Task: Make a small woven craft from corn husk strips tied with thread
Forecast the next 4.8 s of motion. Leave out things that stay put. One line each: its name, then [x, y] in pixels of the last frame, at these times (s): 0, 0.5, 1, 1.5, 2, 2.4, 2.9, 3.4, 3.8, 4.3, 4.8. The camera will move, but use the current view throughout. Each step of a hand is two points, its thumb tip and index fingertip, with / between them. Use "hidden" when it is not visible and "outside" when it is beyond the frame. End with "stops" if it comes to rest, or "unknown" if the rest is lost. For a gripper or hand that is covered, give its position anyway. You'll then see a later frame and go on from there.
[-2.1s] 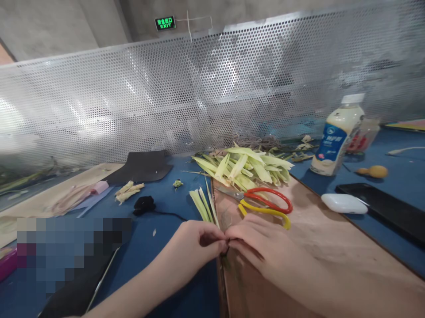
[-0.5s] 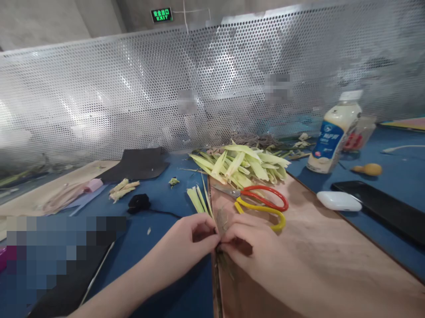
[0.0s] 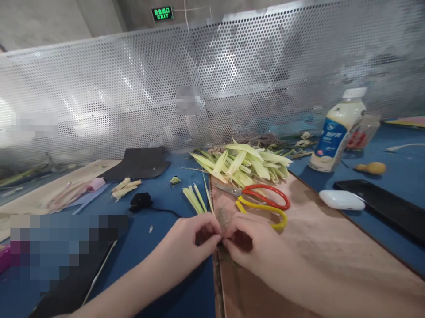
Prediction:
bundle of corn husk strips: [205, 209] [202, 208] [204, 209] [201, 210] [200, 210] [202, 214] [206, 222] [203, 215] [200, 210] [200, 207] [215, 228]
short black thread: [221, 239] [221, 238] [221, 241] [221, 242] [221, 241] [221, 242] [222, 244] [222, 245] [220, 243] [220, 240] [218, 231]
left hand: [216, 240]/[220, 240] [217, 243]/[221, 246] [217, 247]/[219, 247] [216, 247]/[218, 245] [217, 246]/[220, 242] [218, 247]/[222, 248] [219, 252]/[217, 264] [212, 249]/[216, 253] [214, 246]/[218, 246] [210, 239]/[222, 237] [212, 222]/[214, 214]
right hand: [230, 240]/[231, 245] [231, 240]/[232, 245] [233, 240]/[231, 245] [232, 241]/[231, 246] [231, 241]/[229, 247] [231, 240]/[228, 244] [232, 243]/[228, 247] [233, 244]/[230, 248] [236, 246]/[232, 254] [234, 241]/[234, 251] [241, 237]/[241, 249]

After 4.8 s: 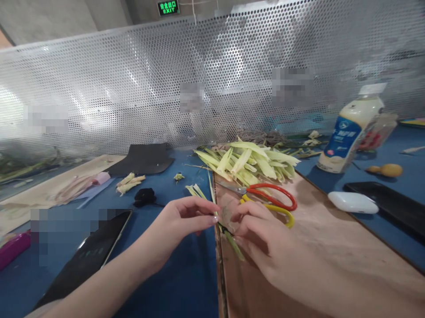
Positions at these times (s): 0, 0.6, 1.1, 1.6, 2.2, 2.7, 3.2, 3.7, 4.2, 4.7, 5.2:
bundle of corn husk strips: [220, 226] [215, 213] [217, 209] [215, 212] [214, 203] [214, 217] [217, 218] [219, 218] [221, 214] [219, 210] [219, 209]
short black thread: [223, 229] [223, 222] [222, 220] [220, 229] [223, 234] [224, 236] [225, 237] [225, 239] [228, 231] [229, 229] [231, 225]
left hand: [218, 220]/[219, 212] [211, 209]/[204, 200] [206, 208]/[197, 197] [216, 215]/[211, 207] [221, 224]/[222, 213] [228, 239]/[215, 258] [219, 240]/[219, 262] [208, 239]/[214, 254] [221, 232]/[223, 243] [225, 233]/[227, 233] [223, 227]/[226, 233]
right hand: [246, 236]/[246, 249] [253, 233]/[256, 247] [256, 232]/[257, 246] [234, 242]/[225, 232] [226, 235]/[228, 242] [233, 234]/[234, 244] [242, 231]/[240, 244] [248, 238]/[245, 248] [248, 224]/[248, 236] [238, 233]/[236, 235] [247, 231]/[236, 226]

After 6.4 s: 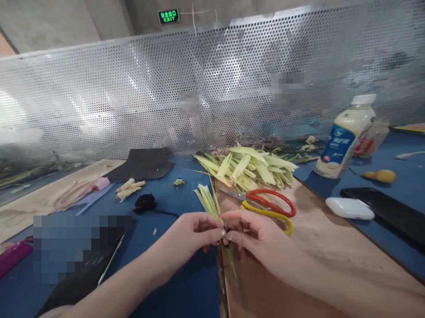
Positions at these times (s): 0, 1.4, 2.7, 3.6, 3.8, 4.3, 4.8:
short black thread: [226, 231] [227, 238] [230, 237] [229, 240] [230, 239] [229, 243] [230, 245]
left hand: [227, 233]/[226, 234] [228, 229]/[225, 238] [227, 239]/[226, 234] [223, 242]/[227, 245] [225, 243]/[224, 247] [231, 251]/[225, 250] [228, 248]/[231, 246]
right hand: [228, 234]/[219, 221] [232, 238]/[233, 243] [236, 239]/[239, 243] [234, 238]/[237, 245] [235, 238]/[239, 245] [235, 245]/[239, 250] [235, 246]/[239, 251]

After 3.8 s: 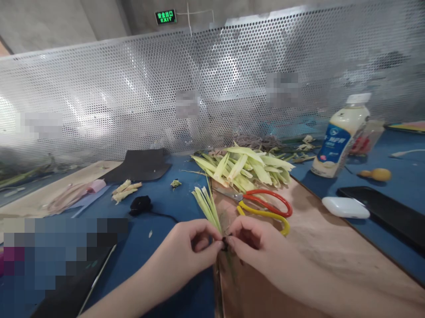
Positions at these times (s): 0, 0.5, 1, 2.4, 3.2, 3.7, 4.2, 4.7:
left hand: [219, 245]/[219, 249] [225, 253]/[220, 252] [223, 250]/[226, 248] [214, 225]/[210, 232] [215, 227]/[212, 233] [211, 228]/[212, 233] [224, 245]/[218, 257] [218, 243]/[216, 253]
right hand: [230, 240]/[233, 247] [230, 247]/[234, 252] [230, 248]/[234, 253] [250, 248]/[251, 254] [249, 250]/[234, 243] [232, 241]/[230, 249] [232, 243]/[234, 251] [249, 242]/[239, 245]

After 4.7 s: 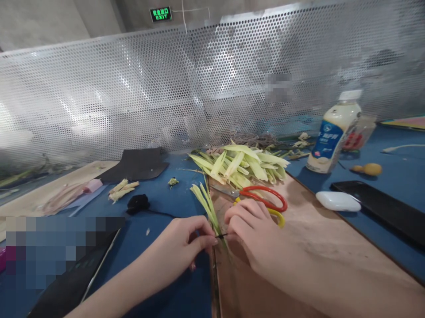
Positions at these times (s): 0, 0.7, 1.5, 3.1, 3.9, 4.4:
bundle of corn husk strips: [214, 219] [216, 213] [210, 236] [201, 259] [220, 226] [206, 214]
short black thread: [221, 236] [222, 224] [210, 235] [202, 260] [222, 226] [218, 234]
left hand: [215, 238]/[212, 248] [213, 227]/[212, 238] [208, 225]/[212, 233] [210, 290]/[217, 196] [216, 235]/[221, 229] [216, 228]/[214, 228]
right hand: [245, 236]/[235, 239] [237, 222]/[238, 231] unknown

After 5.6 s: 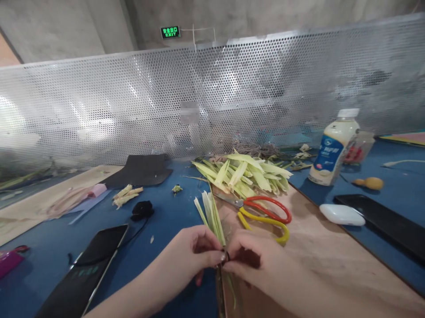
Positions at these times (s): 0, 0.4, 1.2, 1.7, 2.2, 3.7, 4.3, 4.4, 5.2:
left hand: [226, 257]/[218, 252] [225, 250]/[221, 253] [223, 254]/[222, 256] [220, 254]/[223, 256] [221, 258]/[225, 261] [224, 260]/[220, 253] [224, 259]/[223, 258] [224, 258]/[223, 258] [222, 260]/[228, 258]
right hand: [226, 265]/[234, 267] [230, 257]/[227, 260] [232, 259]/[229, 266] [237, 261]/[227, 265] [239, 261]/[226, 267] [241, 259]/[232, 260] [239, 260]/[234, 264] [239, 260]/[233, 263] [237, 257]/[232, 260]

